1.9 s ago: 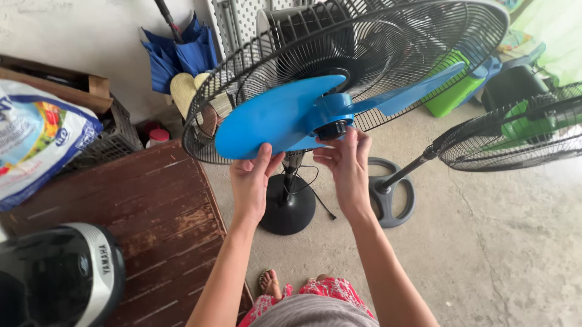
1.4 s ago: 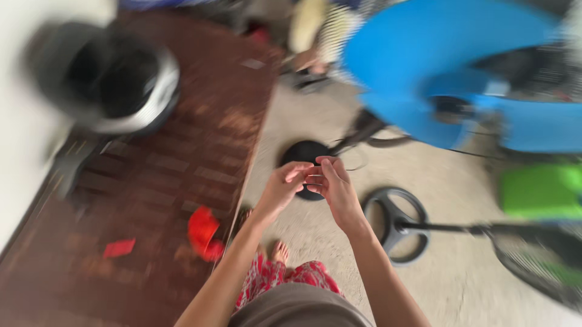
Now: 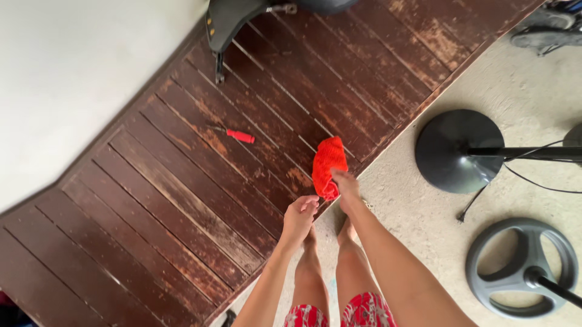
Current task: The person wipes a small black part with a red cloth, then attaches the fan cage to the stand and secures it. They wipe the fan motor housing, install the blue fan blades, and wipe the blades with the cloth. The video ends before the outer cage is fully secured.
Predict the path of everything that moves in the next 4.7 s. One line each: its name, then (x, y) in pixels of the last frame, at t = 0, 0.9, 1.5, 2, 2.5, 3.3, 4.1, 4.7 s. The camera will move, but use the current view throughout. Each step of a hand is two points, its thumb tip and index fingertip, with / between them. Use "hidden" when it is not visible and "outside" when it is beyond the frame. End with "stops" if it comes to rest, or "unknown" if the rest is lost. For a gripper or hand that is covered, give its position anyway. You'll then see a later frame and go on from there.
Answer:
red cloth: (328, 166) (403, 233) outside hidden hidden hidden hidden hidden
left hand: (314, 201)/(317, 197) (398, 240)/(395, 221) outside unknown
right hand: (333, 174)/(332, 169) (407, 213)/(404, 210) outside unknown

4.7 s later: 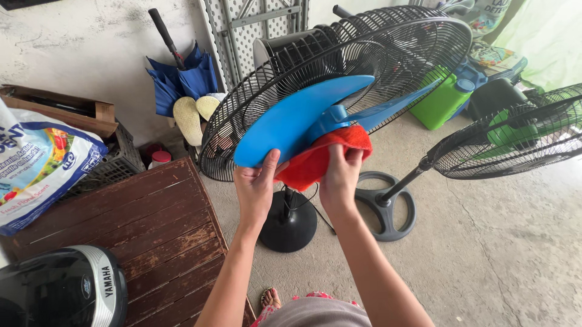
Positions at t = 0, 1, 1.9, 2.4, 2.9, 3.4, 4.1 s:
red cloth: (326, 154) (370, 141) (327, 165) (366, 148) (318, 171) (333, 154) (347, 140)
blue fan blades: (323, 119) (320, 121) (327, 126) (320, 126) (332, 121) (330, 113) (312, 124)
left hand: (275, 152)/(282, 155) (283, 149)/(286, 164) (279, 159)/(283, 179) (283, 159)/(290, 165) (289, 156)/(289, 181) (287, 154)/(290, 169) (273, 154)/(281, 159)
right hand: (336, 141)/(343, 132) (360, 138)/(359, 123) (343, 149)/(340, 143) (336, 157)/(336, 151) (304, 180)/(302, 165) (317, 168)/(315, 161) (345, 150)/(354, 131)

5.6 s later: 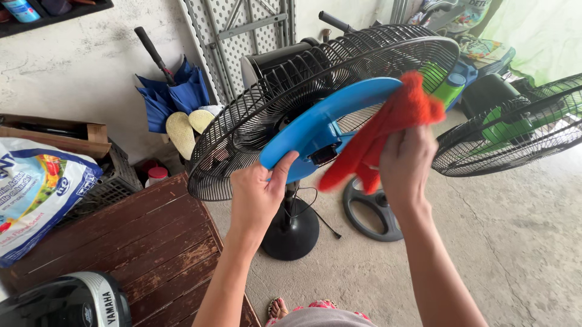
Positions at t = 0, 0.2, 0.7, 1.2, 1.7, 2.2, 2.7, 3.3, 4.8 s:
red cloth: (387, 129) (367, 137) (344, 163) (338, 167) (332, 151) (309, 174) (326, 153) (328, 158) (322, 158)
blue fan blades: (320, 129) (319, 128) (313, 133) (314, 131) (317, 120) (314, 126) (314, 119) (306, 128) (308, 123)
left hand: (292, 154)/(285, 176) (299, 148)/(290, 166) (292, 173)/(280, 154) (244, 165)/(241, 155) (254, 163)/(252, 155) (255, 158)/(257, 149) (252, 172)/(249, 159) (244, 170)/(244, 169) (261, 164)/(265, 163)
right hand: (395, 128)/(388, 114) (351, 157)/(347, 146) (346, 151)/(345, 141) (348, 155)/(347, 144) (316, 158)/(324, 151) (298, 187)/(297, 160) (328, 161)/(326, 154) (331, 169)/(328, 150) (320, 164)/(318, 152)

